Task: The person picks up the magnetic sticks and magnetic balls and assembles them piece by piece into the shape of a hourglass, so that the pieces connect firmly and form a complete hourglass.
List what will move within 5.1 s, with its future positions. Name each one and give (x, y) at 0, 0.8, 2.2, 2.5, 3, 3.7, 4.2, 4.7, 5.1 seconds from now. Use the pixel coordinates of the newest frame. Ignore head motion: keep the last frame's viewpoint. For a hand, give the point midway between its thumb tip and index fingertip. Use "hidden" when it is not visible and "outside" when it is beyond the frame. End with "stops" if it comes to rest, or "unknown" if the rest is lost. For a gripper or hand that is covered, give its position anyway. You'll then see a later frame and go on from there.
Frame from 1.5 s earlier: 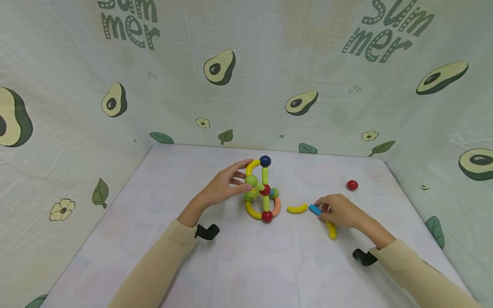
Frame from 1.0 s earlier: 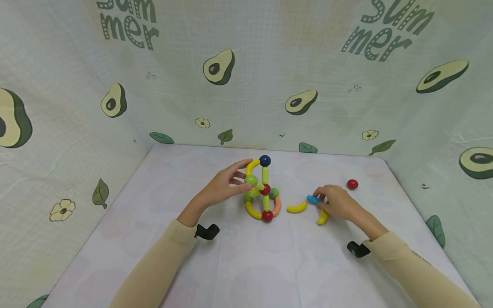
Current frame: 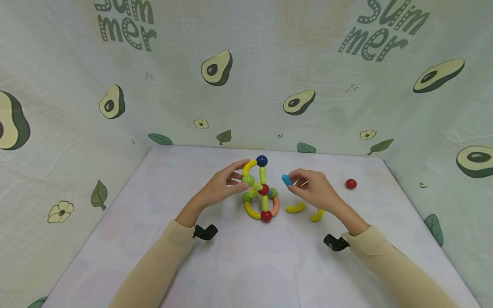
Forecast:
short blue magnetic stick: (287, 181) (266, 180) stops
red magnetic ball: (350, 184) (350, 184) (350, 184) (351, 184) (351, 184) (339, 180) (308, 168) (275, 168) (267, 168)
right hand: (291, 185) (268, 185) (309, 178) (342, 177) (351, 183) (342, 182) (311, 170) (276, 171) (266, 171)

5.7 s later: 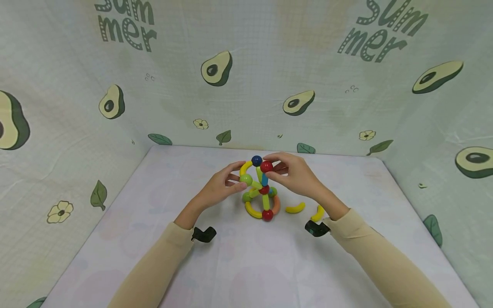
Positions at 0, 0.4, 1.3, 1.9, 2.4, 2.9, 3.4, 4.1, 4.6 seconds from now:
red magnetic ball: (267, 167) (266, 167) (266, 167) (266, 167) (266, 167) (266, 167) (266, 167) (270, 167) (279, 170)
curved yellow magnetic stick: (296, 209) (296, 209) (295, 209) (294, 205) (295, 200) (291, 172) (271, 147) (272, 148) (276, 152)
right hand: (267, 169) (288, 177) (300, 211) (295, 208) (297, 203) (293, 173) (273, 147) (272, 147) (277, 151)

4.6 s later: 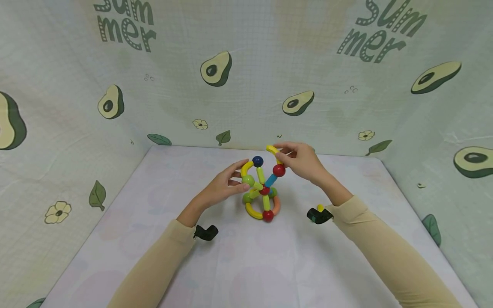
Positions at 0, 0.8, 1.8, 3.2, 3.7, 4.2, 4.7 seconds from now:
curved yellow magnetic stick: (276, 152) (275, 160) (273, 160) (262, 160) stops
right hand: (277, 151) (277, 159) (283, 169) (276, 165) (302, 185) (321, 215) (318, 219)

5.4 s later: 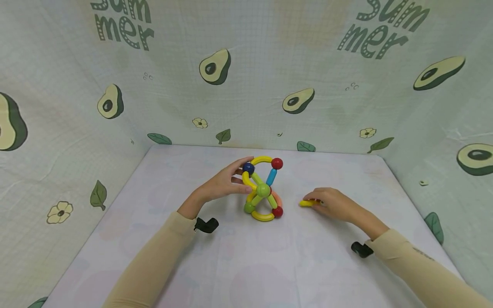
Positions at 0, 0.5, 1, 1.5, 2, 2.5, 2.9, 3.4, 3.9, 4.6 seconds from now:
curved yellow magnetic stick: (309, 203) (299, 181) (290, 172) (289, 174) (288, 177) stops
right hand: (311, 206) (300, 181) (291, 170) (287, 168) stops

